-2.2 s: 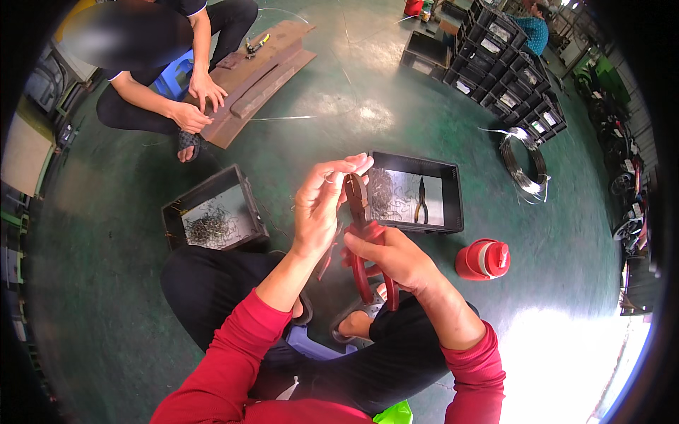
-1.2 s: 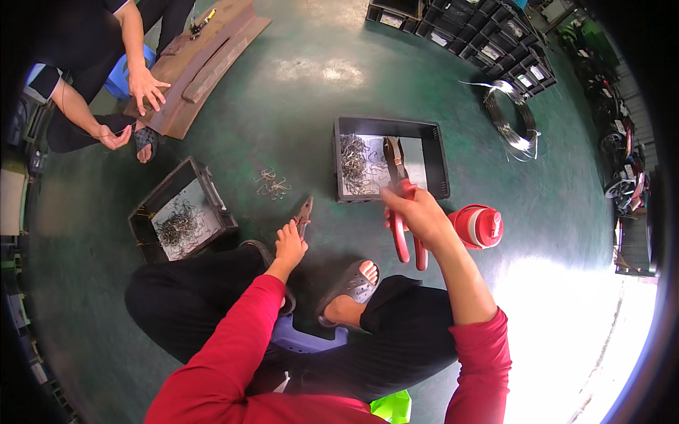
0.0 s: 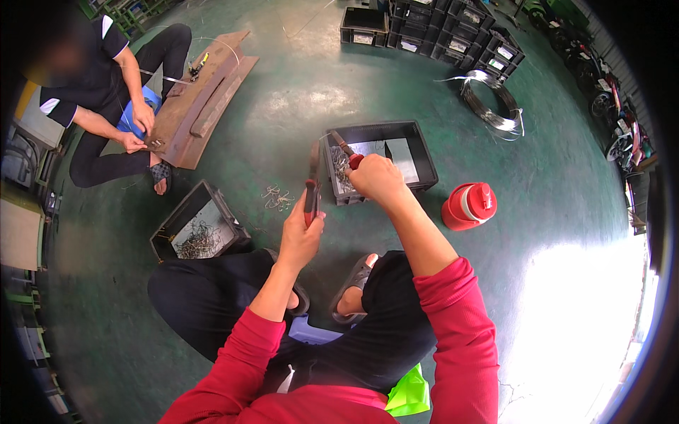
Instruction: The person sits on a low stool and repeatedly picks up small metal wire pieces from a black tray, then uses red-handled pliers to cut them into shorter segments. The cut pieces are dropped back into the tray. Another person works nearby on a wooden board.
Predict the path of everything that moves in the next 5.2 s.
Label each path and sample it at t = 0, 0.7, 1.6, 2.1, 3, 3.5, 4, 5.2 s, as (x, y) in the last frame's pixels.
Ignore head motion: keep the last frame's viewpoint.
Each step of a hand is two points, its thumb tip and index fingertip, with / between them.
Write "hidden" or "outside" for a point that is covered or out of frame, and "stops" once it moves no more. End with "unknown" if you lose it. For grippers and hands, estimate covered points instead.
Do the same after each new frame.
red-handled cutting pliers: (356, 162) (362, 176) (379, 170) (408, 160) (428, 174) (397, 172) (351, 178) (354, 188)
red and black combination pliers: (312, 195) (308, 186) (307, 193) (310, 239) (313, 249) stops
small bent wire piece: (324, 136) (328, 137) (343, 133) hidden hidden hidden hidden hidden
small bent wire piece: hidden hidden hidden hidden hidden (287, 166) (280, 157) (298, 158)
left hand: (318, 217)/(312, 188) (309, 219)/(296, 179) (317, 220)/(304, 191) (314, 258)/(305, 239) (269, 203)/(265, 201) (281, 167)/(284, 168) (275, 166)/(290, 157) (293, 174)/(293, 155)
right hand: (350, 172)/(362, 174) (343, 176)/(361, 192) (360, 171)/(380, 178) (391, 160)/(399, 167) (418, 183)/(424, 180) (387, 183)/(393, 178) (334, 196)/(340, 198) (336, 208)/(347, 200)

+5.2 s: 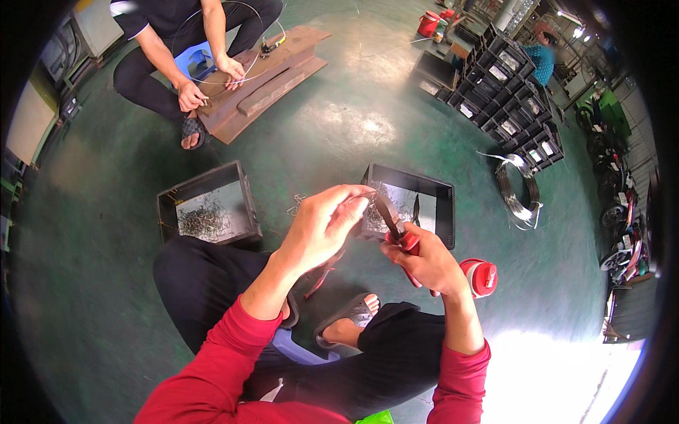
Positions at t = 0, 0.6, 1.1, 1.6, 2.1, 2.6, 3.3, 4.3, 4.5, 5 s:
red-handled cutting pliers: (404, 238) (402, 242) (401, 243) (402, 236) (392, 238) (379, 237) (395, 233) (396, 238) (397, 230) (374, 239)
small bent wire piece: (369, 193) (374, 204) (373, 203) (373, 198) (339, 176) (346, 178) (360, 182) (371, 203) (363, 191) (347, 180)
left hand: (363, 207)/(370, 189) (386, 224)/(380, 195) (386, 224)/(380, 200) (368, 204)/(376, 194) (334, 178)/(337, 171) (331, 181)/(333, 176) (338, 180)/(343, 161) (369, 213)/(368, 196) (353, 201)/(364, 184) (331, 178)/(337, 165)
right hand: (385, 251)/(392, 246) (378, 254)/(388, 246) (376, 248)/(389, 241) (382, 250)/(393, 243) (375, 256)/(376, 248) (360, 247)/(364, 247) (373, 240)/(380, 240) (381, 241)/(394, 237) (388, 235)/(402, 232) (357, 247)/(363, 244)

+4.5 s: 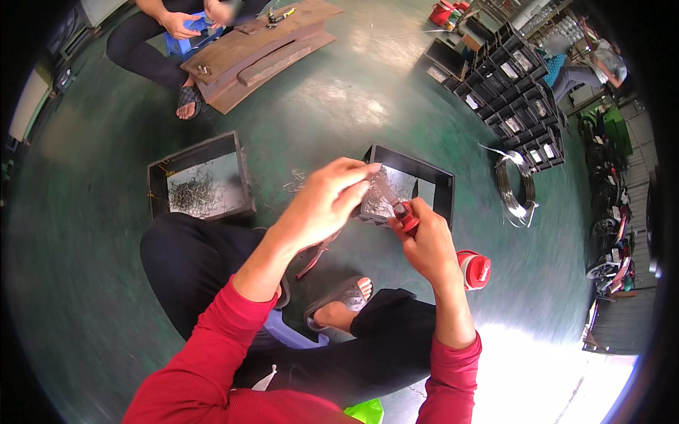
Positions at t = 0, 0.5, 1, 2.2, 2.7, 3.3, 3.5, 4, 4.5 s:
red-handled cutting pliers: (404, 216) (381, 224) (373, 222) (425, 215) (425, 211) (410, 196) (407, 197) (406, 196) (412, 194)
red and black combination pliers: (316, 252) (316, 252) (316, 252) (311, 249) (309, 195) (360, 175) (365, 180) (366, 185) (368, 196)
small bent wire piece: (375, 173) (361, 160) (350, 160) (422, 158) (429, 149) (420, 140) (409, 136) (403, 136) (404, 145)
left hand: (364, 183)/(378, 167) (344, 157)/(351, 143) (345, 161)/(352, 152) (304, 269)/(304, 243) (317, 220)/(310, 197) (343, 211)/(349, 168) (343, 215)/(355, 171) (347, 222)/(357, 181) (351, 235)/(361, 197)
right hand: (395, 221)/(409, 219) (364, 232)/(369, 228) (354, 230)/(352, 229) (412, 204)/(404, 219) (419, 193)/(405, 206) (395, 183)/(391, 200) (394, 182)/(388, 203) (390, 186)/(394, 200) (401, 193)/(418, 199)

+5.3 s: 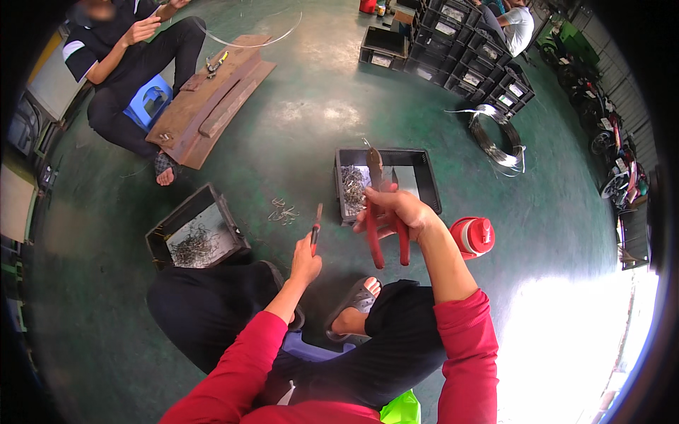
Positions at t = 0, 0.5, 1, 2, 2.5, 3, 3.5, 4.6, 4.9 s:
red-handled cutting pliers: (383, 201) (378, 213) (365, 228) (424, 216) (436, 217) (420, 220) (385, 226) stops
red and black combination pliers: (315, 233) (312, 267) stops
small bent wire piece: (366, 142) (349, 161) (325, 162) hidden hidden hidden hidden hidden hidden
small bent wire piece: hidden hidden hidden hidden (305, 229) (307, 226) (346, 197) stops
left hand: (313, 256)/(310, 229) (318, 189)/(321, 170) (314, 156)/(319, 154) (304, 227)/(301, 225) (289, 234)/(287, 231) (306, 228)/(301, 228) (340, 197)/(335, 188) stops
right hand: (368, 187)/(363, 204) (363, 210)/(362, 226) (351, 229)/(347, 239) (407, 225)/(408, 221) (421, 225)/(420, 217) (406, 228)/(412, 224) (371, 233)/(381, 220) stops

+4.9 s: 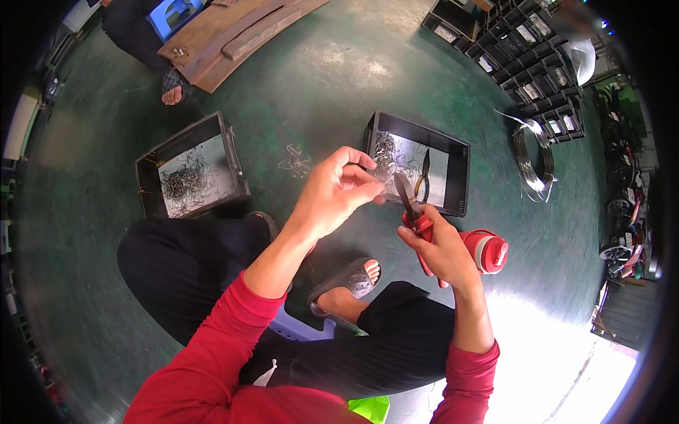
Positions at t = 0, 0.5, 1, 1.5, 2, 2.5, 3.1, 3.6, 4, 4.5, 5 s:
red-handled cutting pliers: (417, 222) (417, 222) (416, 222) (421, 220) (416, 214) (411, 215) (446, 214) (485, 229) (471, 225) stops
left hand: (379, 186)/(373, 166) (379, 185)/(372, 167) (380, 189)/(373, 168) (386, 179)/(387, 199) (383, 183)/(390, 206) (379, 186)/(387, 208) (374, 166)/(384, 190) (303, 155)/(302, 154) (290, 157)/(290, 152) (279, 149)/(277, 147) (306, 163)/(302, 159)
right hand: (402, 228)/(410, 219) (403, 229)/(410, 220) (401, 230)/(409, 218) (403, 225)/(413, 223) (402, 219)/(416, 214) (403, 217)/(415, 213) (429, 210)/(429, 211) (467, 224)/(469, 223) (452, 224)/(459, 225) (451, 232)/(459, 229) (448, 228)/(456, 228)

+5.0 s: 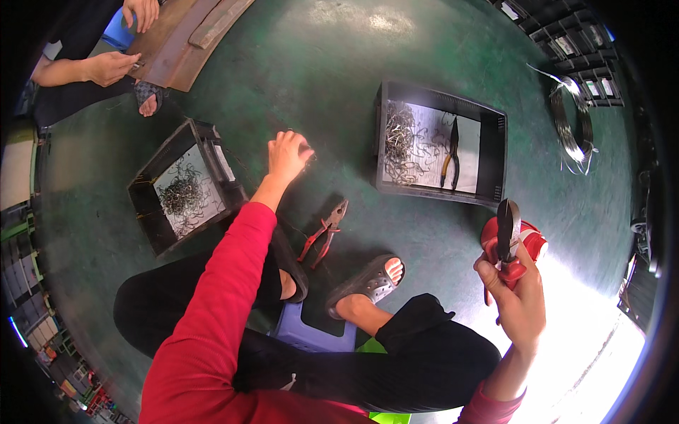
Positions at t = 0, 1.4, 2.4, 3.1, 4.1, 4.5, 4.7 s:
red-handled cutting pliers: (506, 265) (408, 296) (408, 290) (410, 286) (427, 282) stops
small bent wire piece: hidden (348, 249) (363, 227) (365, 227) (383, 241) (389, 245) (389, 241)
left hand: (309, 149)/(304, 145) (339, 257)/(356, 244) (345, 245)/(359, 237) (348, 244)/(357, 238) (397, 296)/(371, 266) (396, 300)/(372, 267) (391, 294)/(370, 263)
right hand: (480, 265)/(490, 259) (378, 318)/(391, 287) (381, 306)/(390, 283) (385, 304)/(394, 286) (392, 284)/(409, 273) (396, 278)/(419, 270) (399, 275)/(422, 270)

